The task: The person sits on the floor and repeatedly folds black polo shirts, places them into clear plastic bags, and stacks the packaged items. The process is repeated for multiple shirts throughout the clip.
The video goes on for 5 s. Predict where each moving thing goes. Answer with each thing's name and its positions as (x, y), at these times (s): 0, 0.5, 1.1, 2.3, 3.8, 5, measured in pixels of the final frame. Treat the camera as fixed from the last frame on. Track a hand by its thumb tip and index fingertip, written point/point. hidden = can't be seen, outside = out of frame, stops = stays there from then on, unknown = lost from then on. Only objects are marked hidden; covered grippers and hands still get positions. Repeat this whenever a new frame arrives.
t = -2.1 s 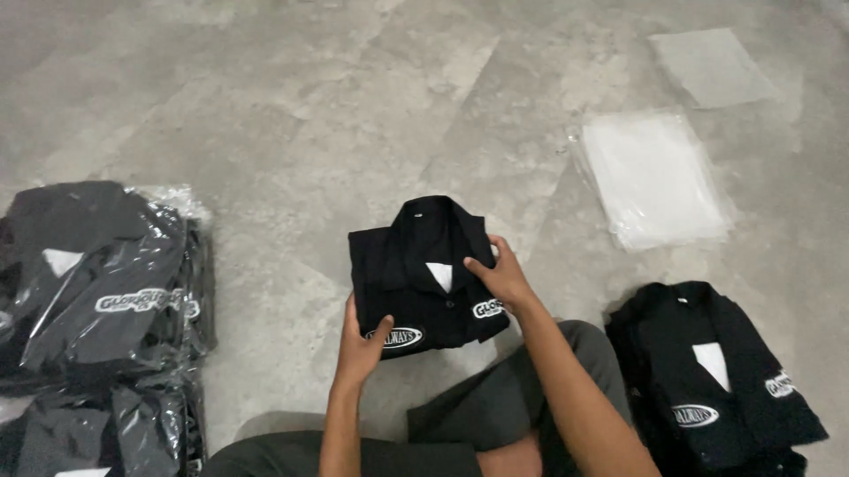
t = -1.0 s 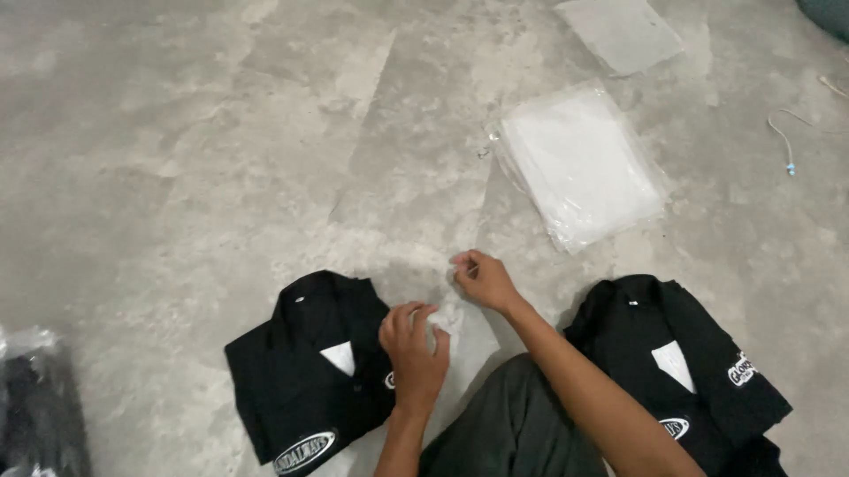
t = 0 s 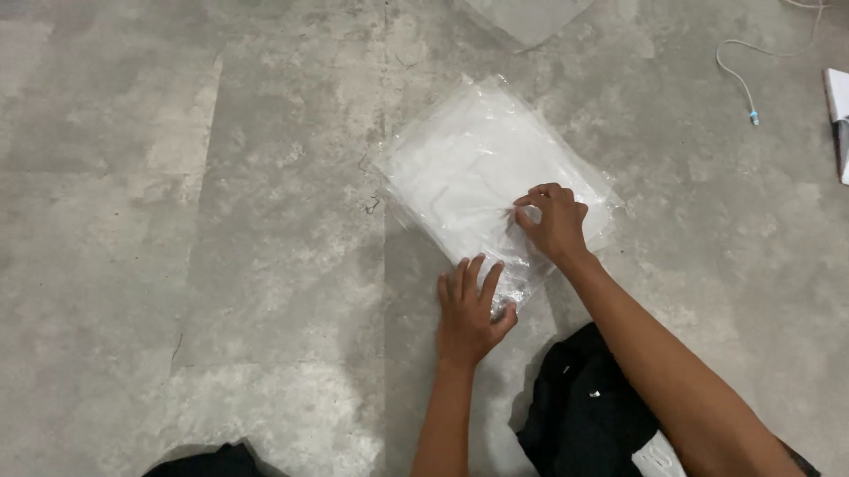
folded black polo shirt: (212, 465) (212, 465) (212, 465) (212, 465) outside (317, 448)
clear plastic bag: (495, 189) (491, 213) (390, 355) outside outside outside
left hand: (511, 301)/(500, 263) (478, 297)/(473, 285) (297, 455)/(299, 440) outside outside outside
right hand: (516, 211)/(520, 208) (488, 256)/(490, 244) (437, 315)/(459, 278) outside outside outside/(326, 418)

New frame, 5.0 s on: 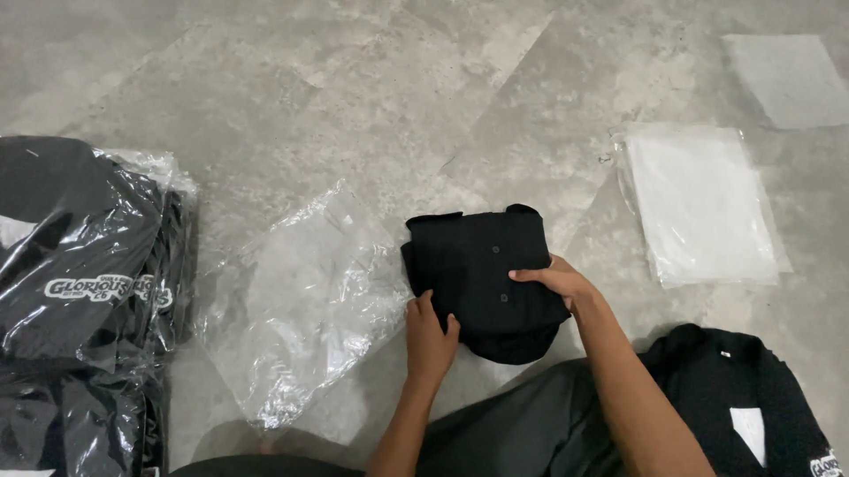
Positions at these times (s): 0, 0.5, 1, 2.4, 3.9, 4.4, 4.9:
folded black polo shirt: (486, 278) (467, 266) (463, 286) (479, 273) (483, 305) (452, 321) (456, 326)
clear plastic bag: (305, 305) (305, 305) (305, 305) (305, 305) (312, 263) (303, 268) (304, 267)
left hand: (449, 312)/(429, 289) (472, 322)/(455, 302) (364, 333)/(344, 316) (467, 294)/(468, 263) (373, 329)/(357, 318) (424, 343)/(403, 331) (355, 319)/(351, 308)
right hand: (500, 275)/(522, 255) (492, 272)/(496, 221) (431, 296)/(481, 241) (463, 305)/(491, 237) (476, 320)/(478, 295) (425, 341)/(447, 308) (426, 340)/(458, 304)

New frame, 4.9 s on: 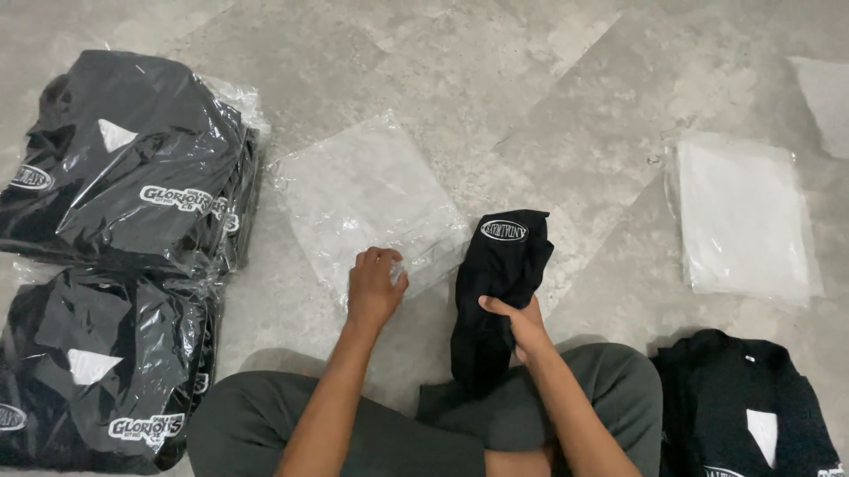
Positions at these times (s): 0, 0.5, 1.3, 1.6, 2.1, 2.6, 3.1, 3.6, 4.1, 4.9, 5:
folded black polo shirt: (496, 294) (474, 296) (439, 281) (431, 260) (435, 263) (416, 231) (381, 195) (377, 189) (387, 191) (381, 175) (380, 172)
clear plastic bag: (369, 215) (365, 206) (366, 191) (381, 184) (390, 201) (396, 195) (378, 193) (385, 192) (390, 195) (382, 188) (383, 190)
left hand: (402, 274)/(399, 263) (396, 259)/(394, 260) (412, 234)/(410, 234) (425, 250)/(425, 246) (422, 295)/(367, 290) (417, 294)/(395, 277) (416, 285)/(391, 267) (417, 283)/(393, 270) (414, 289)/(397, 281) (406, 288)/(382, 280) (404, 290)/(384, 283)
right hand: (473, 298)/(502, 274) (456, 310)/(489, 247) (460, 316)/(455, 247) (455, 294)/(452, 223) (444, 293)/(461, 229) (413, 255)/(438, 212) (386, 210)/(411, 147) (401, 170)/(423, 126) (372, 239)/(400, 179) (391, 212)/(403, 180) (414, 233)/(415, 196)

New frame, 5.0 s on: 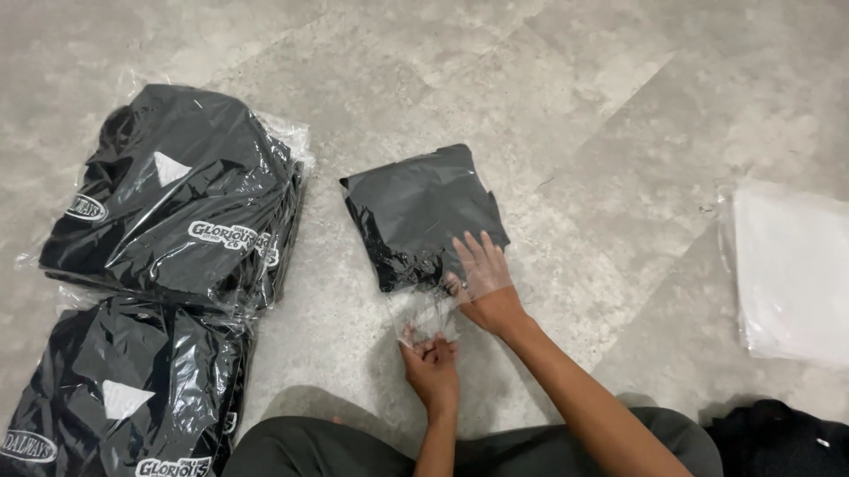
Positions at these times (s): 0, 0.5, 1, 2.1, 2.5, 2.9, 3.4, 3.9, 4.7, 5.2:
folded black polo shirt: (423, 217) (470, 242) stops
clear plastic bag: (424, 235) (436, 240) (470, 242) (476, 264) (477, 262) (468, 256) (469, 251) (464, 252) (464, 250) (464, 245)
left hand: (438, 336)/(416, 326) (419, 318)/(372, 280) (411, 321)/(391, 272) (405, 363)/(416, 361) (414, 365)/(415, 369) (391, 365)/(419, 359) (411, 333)/(400, 334) (404, 306)/(400, 306) (402, 299)/(389, 307) (392, 276)/(379, 263)
right hand: (452, 279)/(455, 240) (520, 280)/(544, 256) (556, 308)/(556, 302) (570, 341)/(575, 337) (567, 339)/(576, 339) (562, 340)/(569, 339) (560, 313)/(562, 315) (541, 295)/(540, 300) (552, 291)/(557, 290) (553, 261)/(553, 241)

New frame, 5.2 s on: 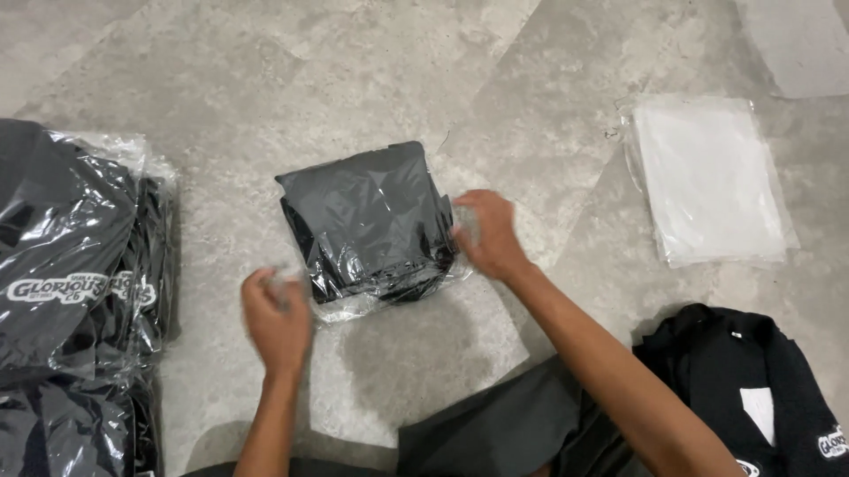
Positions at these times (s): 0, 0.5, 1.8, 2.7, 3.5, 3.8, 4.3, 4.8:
folded black polo shirt: (367, 223) (367, 223) (367, 223) (373, 193) (429, 263) (427, 261) (427, 261) (401, 312)
clear plastic bag: (370, 229) (370, 229) (370, 229) (373, 196) (428, 263) (427, 260) (427, 260) (401, 309)
left hand: (288, 280)/(272, 269) (394, 274)/(377, 221) (395, 268)/(380, 217) (423, 265)/(418, 232) (389, 256)/(377, 219) (412, 256)/(406, 220) (408, 256)/(402, 217) (335, 293)/(326, 288)
right hand: (452, 225)/(451, 204) (397, 267)/(384, 212) (398, 242)/(387, 196) (445, 212)/(462, 159) (449, 254)/(470, 210) (438, 255)/(454, 217) (449, 251)/(457, 219) (441, 292)/(457, 286)

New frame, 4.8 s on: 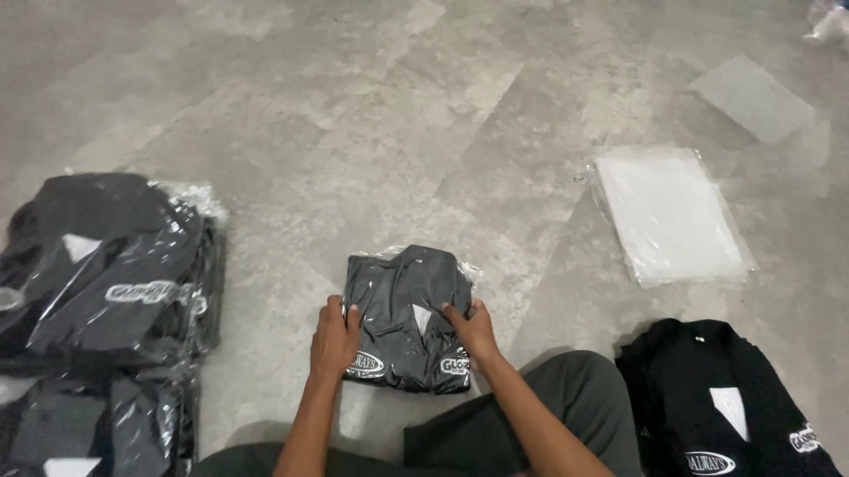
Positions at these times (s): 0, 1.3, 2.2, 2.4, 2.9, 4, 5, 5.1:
folded black polo shirt: (407, 322) outside (92, 418) hidden hidden hidden hidden hidden
clear plastic bag: (407, 319) outside (93, 415) hidden hidden hidden hidden hidden
folded black polo shirt: (719, 407) (719, 407) (719, 407) (719, 407) (755, 417) (751, 411) (736, 421) (739, 425)
left hand: (351, 308)/(343, 306) outside (418, 343)/(424, 330) (603, 388)/(609, 375) outside/(677, 436) (711, 460)/(653, 434) (680, 431)/(654, 422) (685, 439)/(654, 423)
right hand: (441, 305)/(455, 303) (160, 423)/(182, 420) (413, 365)/(414, 351) (568, 380)/(563, 370) (788, 458)/(803, 448) (802, 459)/(835, 458) outside/(770, 442) (799, 456)/(776, 436)

